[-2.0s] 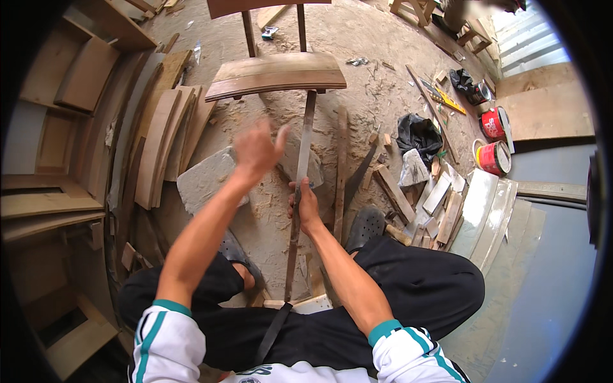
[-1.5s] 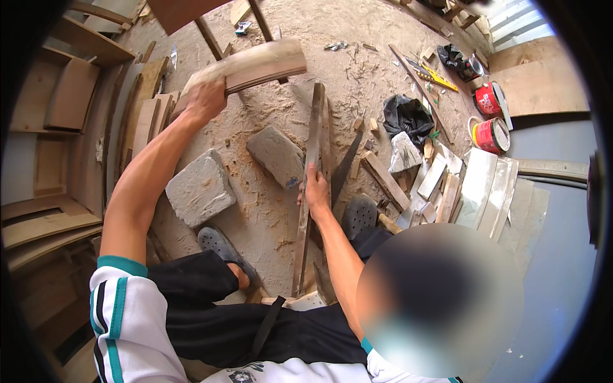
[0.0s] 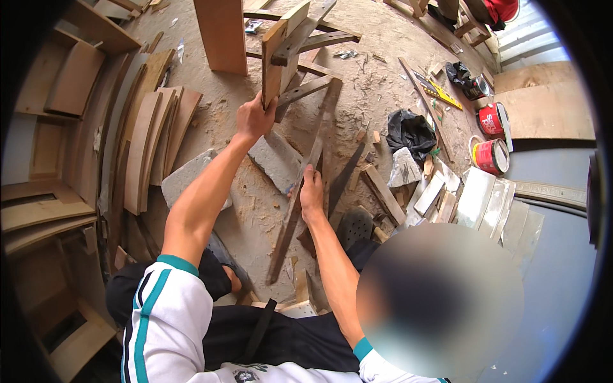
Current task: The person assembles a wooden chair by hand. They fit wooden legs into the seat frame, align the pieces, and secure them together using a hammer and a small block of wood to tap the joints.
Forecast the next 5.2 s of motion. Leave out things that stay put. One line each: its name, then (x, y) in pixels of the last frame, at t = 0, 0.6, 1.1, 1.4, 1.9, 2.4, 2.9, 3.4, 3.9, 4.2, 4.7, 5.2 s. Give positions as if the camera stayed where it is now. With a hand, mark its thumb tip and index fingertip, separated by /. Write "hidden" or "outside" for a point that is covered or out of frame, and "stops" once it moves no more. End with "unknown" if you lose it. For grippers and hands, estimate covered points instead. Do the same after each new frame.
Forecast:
partly assembled wooden chair: (283, 48) (253, 63) (242, 82) (232, 87) stops
dark wooden chair leg: (306, 180) (287, 194) (270, 206) (250, 204) (244, 187) (215, 187) (214, 174) (209, 170) (211, 167) (211, 168) (209, 172) (209, 176)
left hand: (276, 100)/(269, 97) (246, 102)/(239, 96) (234, 118)/(228, 113) (219, 138)/(217, 138) (218, 236)/(206, 219) (189, 246)/(180, 236) (187, 233)/(179, 225) (180, 228)/(172, 222) (180, 227)/(172, 220) (180, 228)/(172, 223) (181, 228)/(173, 223) (185, 230)/(176, 226)
right hand: (310, 164)/(299, 172) (283, 188)/(287, 193) (272, 191)/(278, 193) (246, 196)/(250, 198) (248, 173)/(246, 177) (245, 147)/(249, 145) (240, 139)/(251, 126) (238, 137)/(246, 127) (250, 130)/(245, 130) (242, 129)/(243, 128) (241, 124)/(242, 126) (244, 126)/(246, 121)

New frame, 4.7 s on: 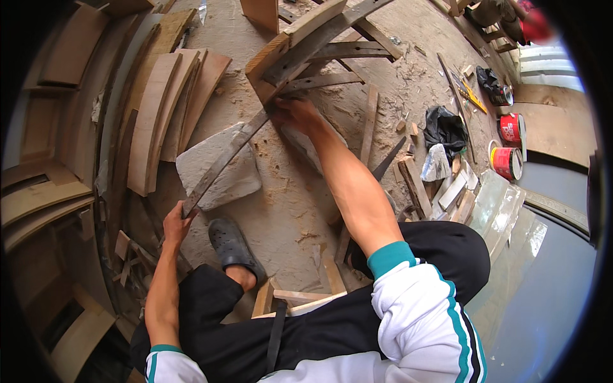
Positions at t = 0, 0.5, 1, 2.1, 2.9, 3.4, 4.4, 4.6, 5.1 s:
dark wooden chair leg: (235, 148) (234, 152) (239, 159) (264, 162) (262, 163) (258, 168) stops
left hand: (197, 211)/(187, 205) (202, 213)/(191, 208) (216, 226)/(205, 221) (253, 231)/(238, 228) (245, 229)/(233, 223) (243, 231)/(230, 225) (240, 231)/(236, 235) stops
right hand: (278, 97)/(276, 99) (280, 99)/(281, 95) (276, 97)/(278, 99) (275, 135)/(286, 118) (288, 108)/(294, 97) (293, 96)/(289, 99) (291, 95)/(291, 102) (290, 96)/(290, 104) (286, 93)/(289, 98)

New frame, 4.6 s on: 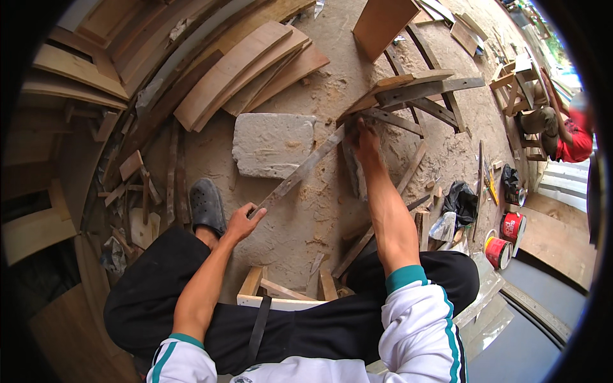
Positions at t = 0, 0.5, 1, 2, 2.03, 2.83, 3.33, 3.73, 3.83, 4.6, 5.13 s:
dark wooden chair leg: (305, 167) (304, 166) (305, 168) (297, 183) (297, 182) (300, 169) (299, 165) (302, 165) (301, 164) (299, 165) (293, 173)
left hand: (265, 211)/(256, 214) (263, 209)/(257, 211) (266, 207)/(259, 211) (265, 182)/(263, 183) (267, 179)/(263, 177) (344, 125)/(341, 130) (340, 123)/(331, 121) (341, 120)/(336, 124) (341, 120)/(336, 124) (344, 124)/(341, 128) (337, 135)/(321, 144)
right hand: (360, 118)/(356, 125) (358, 115)/(357, 119) (361, 116)/(361, 118) (365, 119)/(363, 117) (362, 119)/(361, 117) (351, 118)/(352, 121) (346, 131)/(342, 121) (337, 127)/(336, 120) (337, 124)/(337, 120) (348, 116)/(347, 117) (346, 117)/(359, 119)

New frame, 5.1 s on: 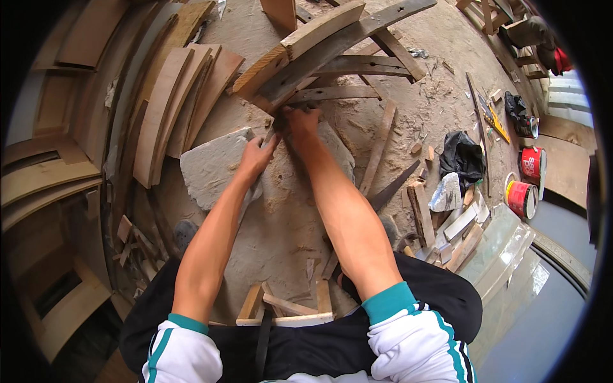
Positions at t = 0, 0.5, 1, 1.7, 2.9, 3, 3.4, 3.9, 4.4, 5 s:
left hand: (278, 135)/(270, 149) (264, 179)/(241, 160) (266, 194)/(244, 160) (271, 189)/(247, 159) unknown

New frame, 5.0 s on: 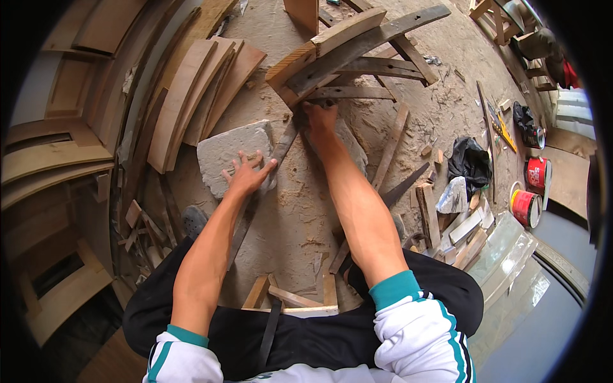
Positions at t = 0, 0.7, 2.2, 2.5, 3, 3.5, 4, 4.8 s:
dark wooden chair leg: (261, 187) (262, 186) (297, 211) (287, 207) (273, 194) (230, 166) (227, 210) (238, 205)
brown wooden chair leg: (382, 168) (382, 168) (382, 168) (382, 168) (366, 188) (395, 165) (368, 205) (365, 194)
right hand: (302, 104)/(320, 99) (307, 103)/(322, 98) (356, 181)/(371, 179) (347, 206)/(371, 199) (353, 201)/(365, 195) (408, 151)/(393, 156) (365, 195)/(365, 195) (350, 198)/(369, 194)

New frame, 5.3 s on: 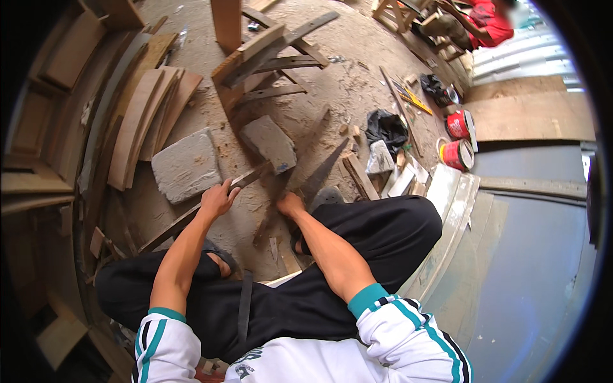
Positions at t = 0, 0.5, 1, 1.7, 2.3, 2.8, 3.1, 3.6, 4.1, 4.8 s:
dark wooden chair leg: (209, 203) (219, 187) (229, 179) stops
brown wooden chair leg: (292, 177) (301, 156) stops
thin pale wooden stick: hidden (421, 222) (421, 222) (421, 222) (425, 221) (455, 222) (428, 203) (390, 192) (402, 173) (413, 234)
left hand: (238, 188)/(229, 180) (232, 188)/(229, 168) (290, 199)/(297, 178) (322, 212)/(329, 190) (323, 211)/(327, 190) (370, 212)/(367, 201) (377, 226)/(370, 224) (342, 219)/(338, 221) (326, 211)/(323, 211) (334, 204)/(330, 187)
right hand: (280, 200)/(287, 200) (331, 202)/(330, 203) (349, 227)/(348, 227) (382, 246)/(389, 248) (401, 242)/(400, 245) (427, 234)/(421, 226) (393, 219)/(388, 208) (354, 206)/(352, 200) (364, 191)/(365, 189) (397, 227)/(399, 228)

